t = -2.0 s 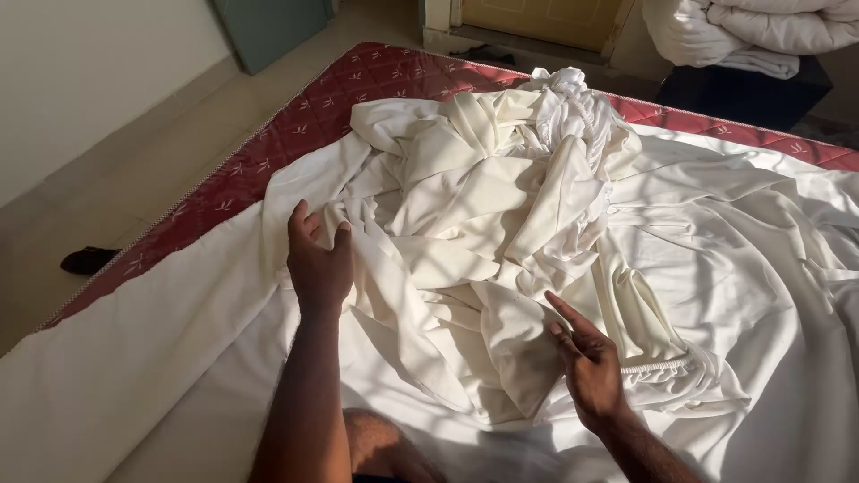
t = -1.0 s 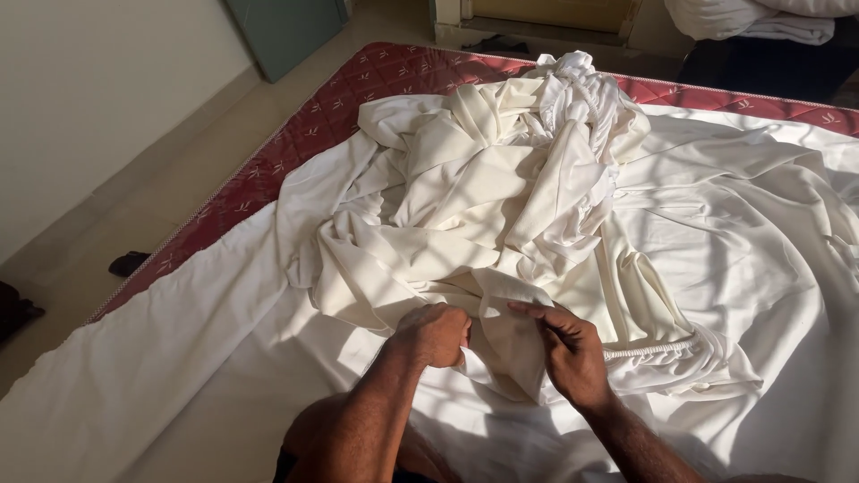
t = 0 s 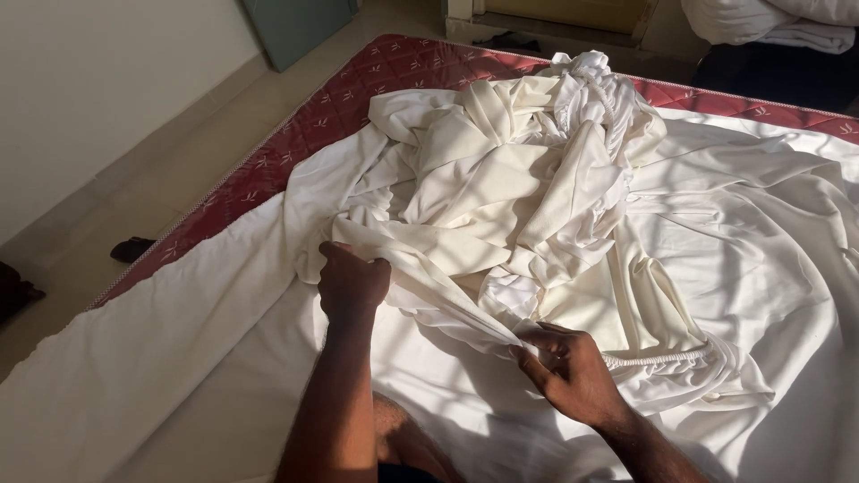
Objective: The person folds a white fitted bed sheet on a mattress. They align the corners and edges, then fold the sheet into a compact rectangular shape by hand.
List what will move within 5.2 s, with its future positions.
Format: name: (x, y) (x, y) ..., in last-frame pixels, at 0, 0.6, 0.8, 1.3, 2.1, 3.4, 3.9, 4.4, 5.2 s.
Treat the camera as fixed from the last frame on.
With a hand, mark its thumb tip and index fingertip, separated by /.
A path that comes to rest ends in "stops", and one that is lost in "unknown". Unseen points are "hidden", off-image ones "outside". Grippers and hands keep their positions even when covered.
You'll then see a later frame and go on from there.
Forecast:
left hand: (379, 265)/(349, 257) (357, 215)/(315, 250) (371, 209)/(349, 200) (434, 278)/(371, 229) (432, 274)/(387, 220) (373, 220)/(311, 221) (380, 280)/(374, 279) (386, 294)/(378, 297) (430, 203)/(435, 211)
right hand: (519, 353)/(514, 336) (510, 384)/(502, 365) (505, 374)/(501, 363) (540, 324)/(514, 297) (520, 294)/(495, 277) (481, 314)/(486, 323) (492, 372)/(488, 366) (480, 367)/(479, 370) (534, 298)/(515, 278)

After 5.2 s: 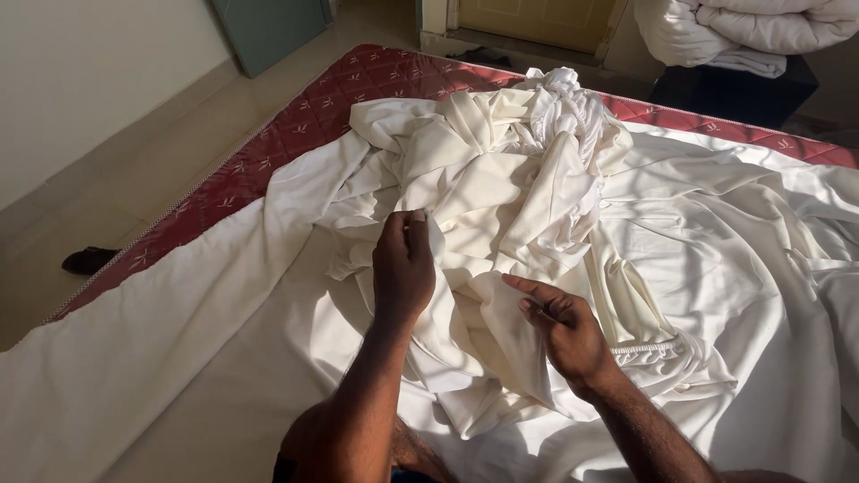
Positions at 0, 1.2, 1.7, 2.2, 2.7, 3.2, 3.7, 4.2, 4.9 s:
white fitted bed sheet: (505, 244) (508, 242) (509, 241) (510, 247) (508, 249) (508, 248) (505, 232) (486, 228) (488, 224)
left hand: (419, 214)/(423, 222) (463, 261)/(458, 229) (486, 278)/(490, 212) (472, 239)/(469, 206) (384, 201)/(378, 185) (375, 205)/(369, 190) (292, 209)/(279, 195) (273, 241)/(265, 232) (268, 267)/(269, 250)
right hand: (520, 306)/(501, 286) (495, 290)/(487, 277) (499, 287)/(506, 216) (532, 299)/(538, 234) (631, 326)/(650, 309) (620, 359)/(636, 378) (706, 340)/(708, 329) (688, 345)/(689, 339) (737, 335)/(734, 330)

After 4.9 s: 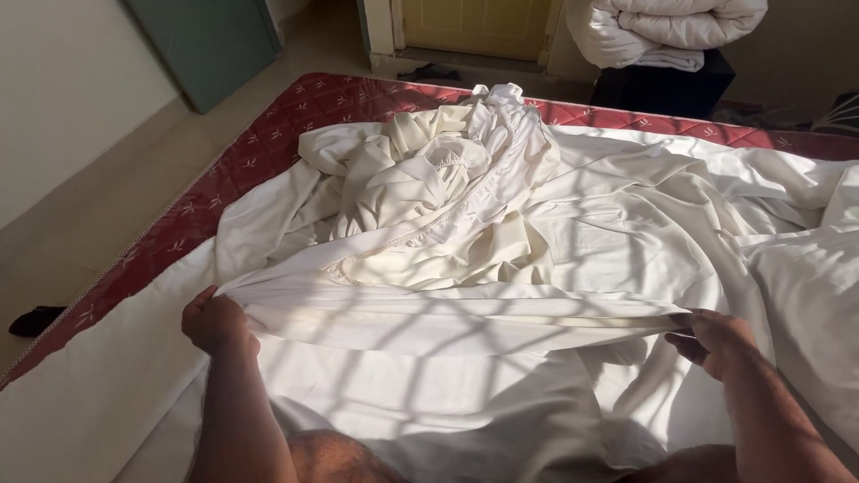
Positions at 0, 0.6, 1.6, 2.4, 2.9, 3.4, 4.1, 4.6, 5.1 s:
white fitted bed sheet: (436, 239) (455, 34) (470, 190) (470, 260) (474, 256) (472, 250) (471, 258) stops
left hand: (220, 306)/(219, 289) outside (236, 299)/(226, 282) (254, 369)/(256, 370) (279, 332)/(261, 340) (270, 322)/(256, 325) (283, 313)/(252, 305) (395, 325)/(352, 300) (386, 312)/(348, 296)
right hand: (681, 318)/(677, 313) (712, 146)/(701, 140) (749, 206)/(722, 175) (713, 379)/(696, 373) (653, 321)/(673, 310) (643, 352)/(647, 359) (619, 344)/(610, 332) (627, 354)/(640, 354) (642, 360)/(668, 368)

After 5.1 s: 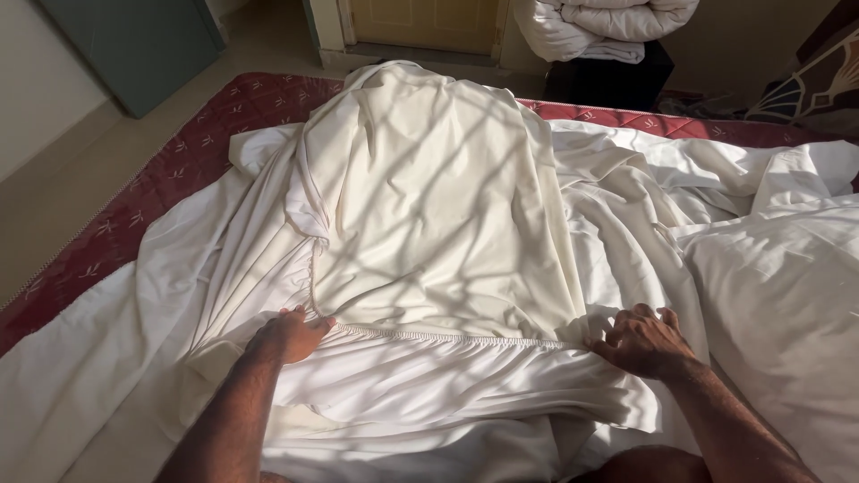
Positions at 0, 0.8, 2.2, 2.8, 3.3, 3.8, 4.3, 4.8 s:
white fitted bed sheet: (419, 258) (426, 251) (390, 213) (393, 217) (388, 224) (374, 220) (373, 228) (416, 247)
left hand: (332, 319)/(292, 304) (226, 365)/(230, 355) (260, 283)/(252, 282) (261, 285)/(255, 287) (253, 282)/(247, 285) (247, 280)/(238, 280) (254, 284)/(241, 294) (256, 304)/(250, 299)
right hand: (587, 346)/(613, 352) (575, 343)/(589, 317) (296, 231)/(314, 257) (296, 263)/(322, 276) (306, 259)/(319, 267) (238, 260)/(243, 239) (258, 361)/(278, 354) (260, 399)/(273, 399)

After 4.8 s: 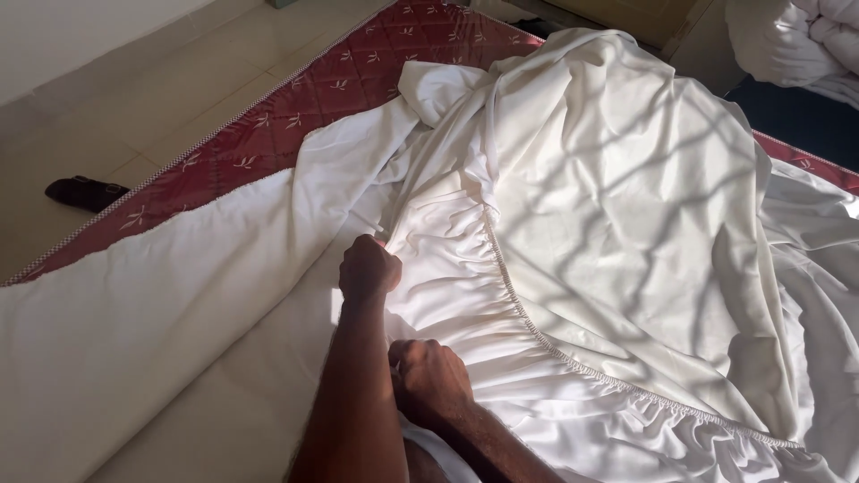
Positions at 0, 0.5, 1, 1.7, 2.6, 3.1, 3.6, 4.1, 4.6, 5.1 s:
white fitted bed sheet: (591, 268) (590, 272) (601, 272) (594, 271) (617, 290) (610, 290) (600, 285) (599, 280) (584, 273) (588, 279)
left hand: (386, 258)/(380, 250) (389, 254)/(370, 243) (403, 262)/(372, 268) (386, 387)/(391, 356) (467, 418)/(455, 384) (449, 423)/(433, 403) (372, 349)/(364, 335) (364, 335)/(350, 320) (385, 331)/(365, 319) (387, 320)/(361, 314)
right hand: (386, 371)/(395, 373) (470, 361)/(469, 337) (670, 384)/(713, 349) (748, 371)/(768, 371) (612, 404)/(620, 374) (610, 411)/(613, 398) (604, 398)/(611, 398) (639, 391)/(652, 394) (711, 402)/(736, 433) (732, 416)/(769, 437)

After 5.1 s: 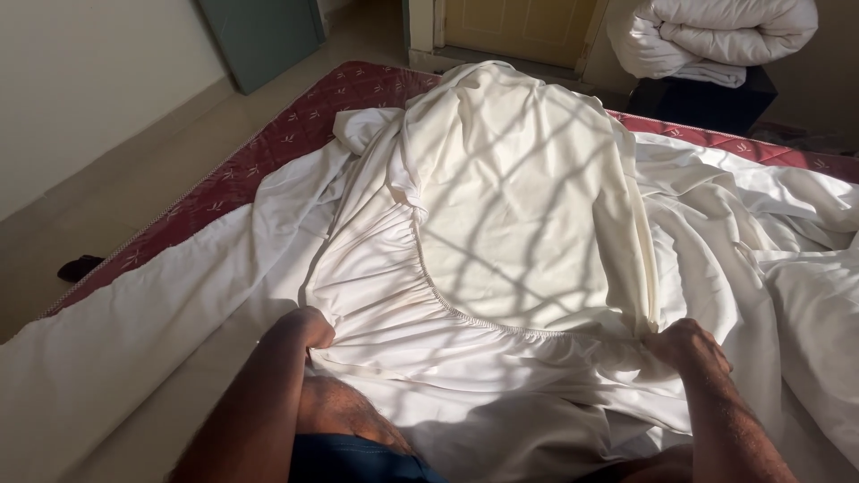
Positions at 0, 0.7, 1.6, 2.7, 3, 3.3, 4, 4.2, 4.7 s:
white fitted bed sheet: (494, 248) (496, 246) (498, 244) (492, 232) (503, 231) stops
left hand: (337, 318)/(317, 320) (310, 332)/(305, 340) (312, 288)/(290, 296) (347, 316)/(327, 340) (344, 305)/(343, 312) (341, 274)/(335, 277) (350, 291)/(335, 270) (400, 332)/(394, 275) (345, 334)/(405, 315)
right hand: (634, 334)/(670, 346) (656, 332)/(683, 333) (679, 308)/(696, 330) (581, 281)/(609, 255) (488, 343)/(483, 301) (464, 384)/(463, 324) (633, 354)/(597, 310) (659, 364)/(638, 323) (671, 353)/(657, 332)

